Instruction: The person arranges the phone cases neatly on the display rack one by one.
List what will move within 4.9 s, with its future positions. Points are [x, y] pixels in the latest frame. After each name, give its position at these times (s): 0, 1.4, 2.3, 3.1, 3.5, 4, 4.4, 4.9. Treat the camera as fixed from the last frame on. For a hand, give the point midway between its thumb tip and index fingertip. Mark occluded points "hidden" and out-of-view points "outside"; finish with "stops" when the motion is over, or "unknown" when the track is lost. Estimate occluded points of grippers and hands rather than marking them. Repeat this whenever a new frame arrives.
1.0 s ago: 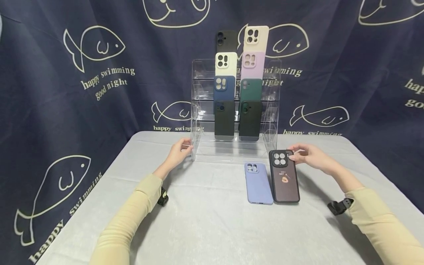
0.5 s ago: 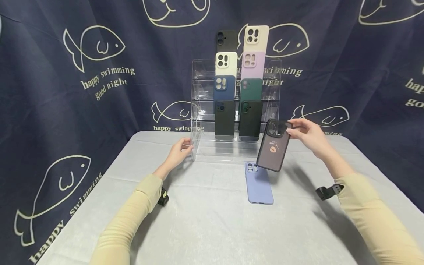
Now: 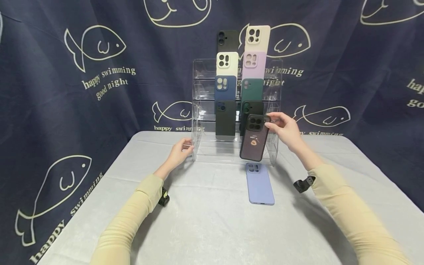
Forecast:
dark brown phone case with cartoon print: [254, 138] [222, 140] stops
right hand: [271, 119] [234, 122] [244, 131] [257, 154] [258, 164] [262, 167] [266, 172] [270, 179]

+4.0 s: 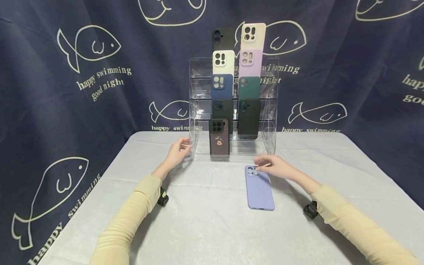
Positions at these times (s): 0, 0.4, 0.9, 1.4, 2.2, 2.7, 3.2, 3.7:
periwinkle blue phone case: [259, 188] [259, 187] [259, 189] [262, 184] [259, 142] [251, 134] [249, 140] hidden
right hand: [260, 165] [264, 170] [268, 177] [271, 165] [276, 124] [268, 118] [264, 122] unknown

